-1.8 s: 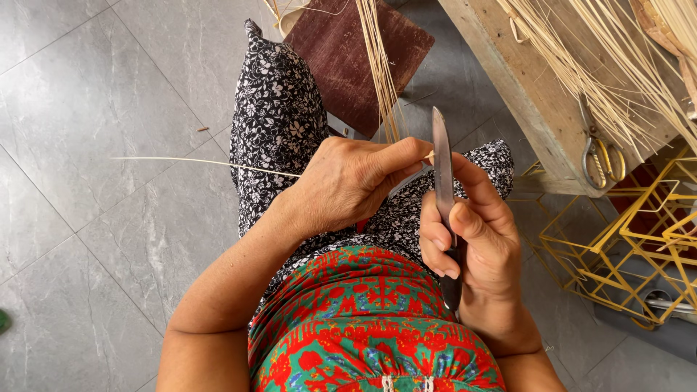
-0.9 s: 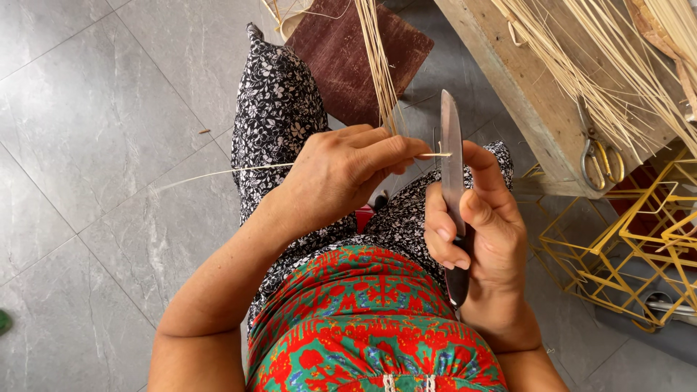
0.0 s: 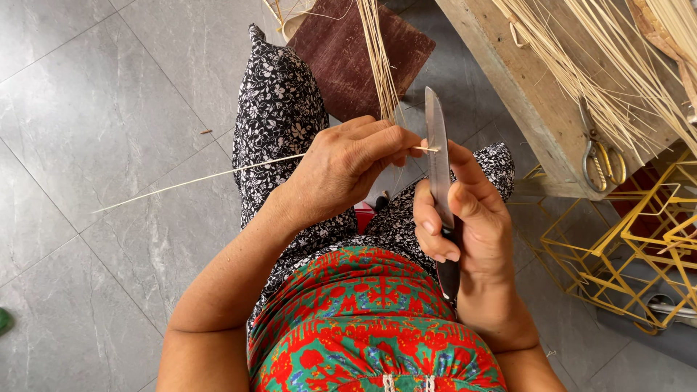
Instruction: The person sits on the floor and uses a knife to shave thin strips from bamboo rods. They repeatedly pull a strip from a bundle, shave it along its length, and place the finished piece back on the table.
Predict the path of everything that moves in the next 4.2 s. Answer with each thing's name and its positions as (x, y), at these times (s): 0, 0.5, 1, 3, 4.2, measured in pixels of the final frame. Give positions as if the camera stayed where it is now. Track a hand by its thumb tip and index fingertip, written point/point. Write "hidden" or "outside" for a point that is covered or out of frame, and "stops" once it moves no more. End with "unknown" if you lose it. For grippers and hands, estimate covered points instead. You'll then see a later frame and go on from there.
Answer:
black-handled knife: (441, 196) (433, 181) (427, 192) (363, 170) (341, 175)
thin bamboo strip: (270, 162) (279, 154) (282, 162) (366, 96) (354, 86)
left hand: (393, 158)/(414, 143) (388, 149)/(403, 140) (386, 160)/(404, 144) (384, 54)/(354, 24) (359, 61)/(347, 36)
right hand: (465, 189)/(434, 140) (460, 172)/(433, 131) (450, 179)/(424, 136) (363, 142)/(337, 120) (335, 145)/(314, 132)

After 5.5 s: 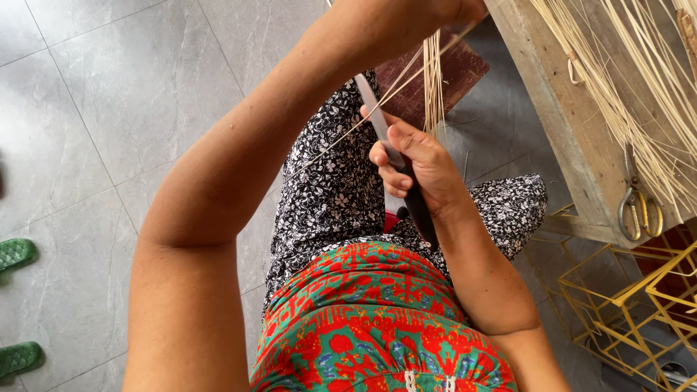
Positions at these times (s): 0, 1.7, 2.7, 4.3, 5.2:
black-handled knife: (395, 159) (369, 161) (493, 133) (515, 27) (457, 46)
thin bamboo strip: (423, 68) (402, 45) (165, 57) (483, 72) hidden
right hand: (396, 124)/(367, 112) (364, 132)/(338, 121) (474, 118)/(483, 77) outside/(488, 3) (450, 48)/(450, 49)

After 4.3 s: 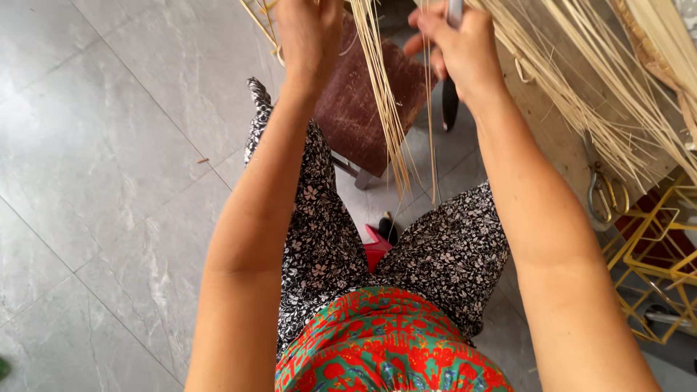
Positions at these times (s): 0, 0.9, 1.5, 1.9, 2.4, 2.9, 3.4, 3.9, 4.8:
black-handled knife: (452, 49) (398, 58) (595, 37) (572, 37) (561, 41) (595, 16) (611, 13) (615, 10) (551, 55)
left hand: outside/(327, 1) (364, 19)/(368, 12) (423, 46)/(426, 43) (428, 44)/(429, 41) (427, 45)/(429, 42) (427, 44)/(427, 43) (426, 43)/(426, 41) (423, 43)/(423, 41) (469, 47)/(475, 19)
right hand: (423, 19)/(419, 27) (391, 62)/(391, 62) (585, 37)/(584, 35) (570, 39)/(576, 39) (559, 45)/(568, 38) (581, 17)/(586, 23) (590, 20)/(598, 24) (603, 17)/(609, 20) (552, 46)/(563, 43)

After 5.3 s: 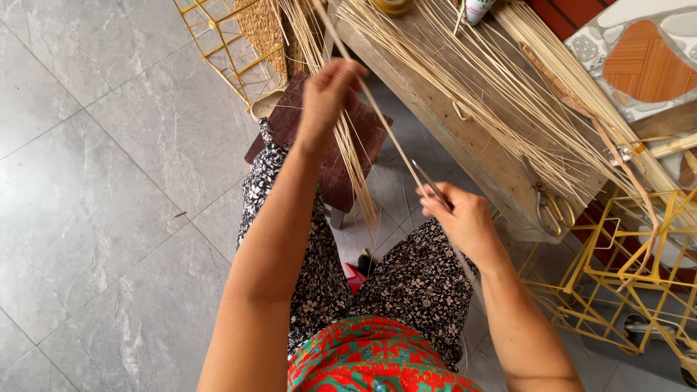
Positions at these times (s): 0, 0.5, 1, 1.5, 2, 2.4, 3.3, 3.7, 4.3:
black-handled knife: (435, 189) (489, 237) (445, 247) (418, 247) (434, 284) (411, 277) (429, 299) stops
thin bamboo strip: (381, 118) (237, 169) (272, 191) (280, 220) (270, 274) (257, 314) (240, 385) (238, 387) outside
left hand: (347, 65)/(358, 78) (130, 135)/(140, 130) (305, 238)/(313, 219) (360, 265)/(370, 244) (353, 277)/(376, 251) (386, 272)/(389, 248) (401, 279)/(413, 247) (400, 278)/(413, 247) (398, 271)/(411, 246)
right hand: (427, 198)/(425, 190) (474, 242)/(476, 235) (424, 255)/(422, 257) (426, 238)/(388, 240) (448, 296)/(438, 224) (423, 282)/(397, 236) (451, 297)/(429, 243) stops

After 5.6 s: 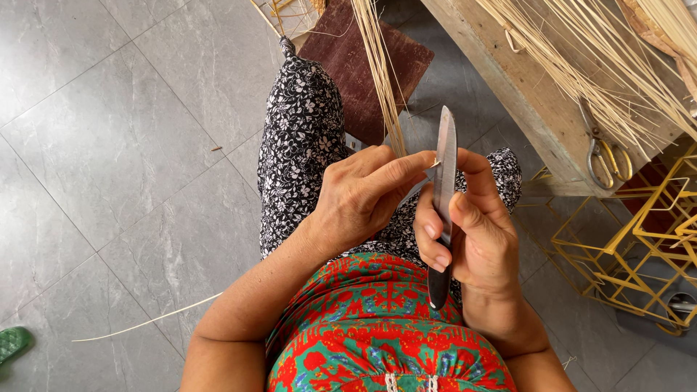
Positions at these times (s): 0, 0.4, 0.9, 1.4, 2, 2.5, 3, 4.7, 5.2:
black-handled knife: (442, 207) (440, 203) (427, 202) (420, 202) (427, 199) (422, 196) (416, 198) (379, 196) (385, 191)
thin bamboo strip: (218, 295) (205, 301) (408, 158) (411, 153) (413, 149) (412, 147) (413, 142) (417, 99) (432, 74)
left hand: (418, 180)/(429, 154) (407, 180)/(417, 158) (394, 177)/(399, 163) (400, 169)/(406, 153) (394, 173)/(401, 155) (394, 171)/(399, 154) (392, 166)/(397, 154) (421, 70)/(388, 56) (411, 87)/(400, 88)
right hand: (468, 196)/(450, 150) (464, 188)/(450, 143) (447, 179)/(431, 146) (439, 175)/(420, 145) (445, 168)/(427, 141) (441, 164)/(423, 142) (433, 165)/(414, 144) (377, 167)/(361, 155) (384, 159)/(369, 144)

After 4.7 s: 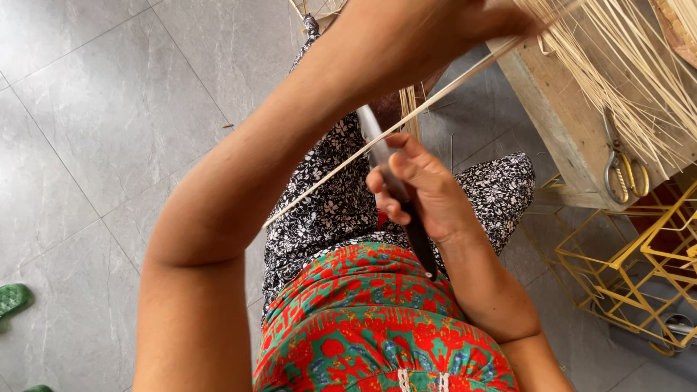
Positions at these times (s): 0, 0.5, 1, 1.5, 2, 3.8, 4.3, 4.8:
black-handled knife: (396, 187) (403, 182) (369, 187) (389, 188) (361, 195) (328, 226) (325, 233) (386, 155)
thin bamboo strip: (446, 90) (468, 64) (449, 70) (458, 63) (409, 72) (370, 68) (333, 33) (170, 47)
left hand: (455, 60)/(422, 43) (444, 76)/(432, 76) unknown
right hand: (397, 157)/(382, 144) (407, 149)/(391, 133) (367, 161)/(355, 153) (384, 150)/(370, 138) (354, 165)/(342, 159) (307, 204)/(297, 203) (299, 214)/(290, 212) (377, 169)/(372, 143)

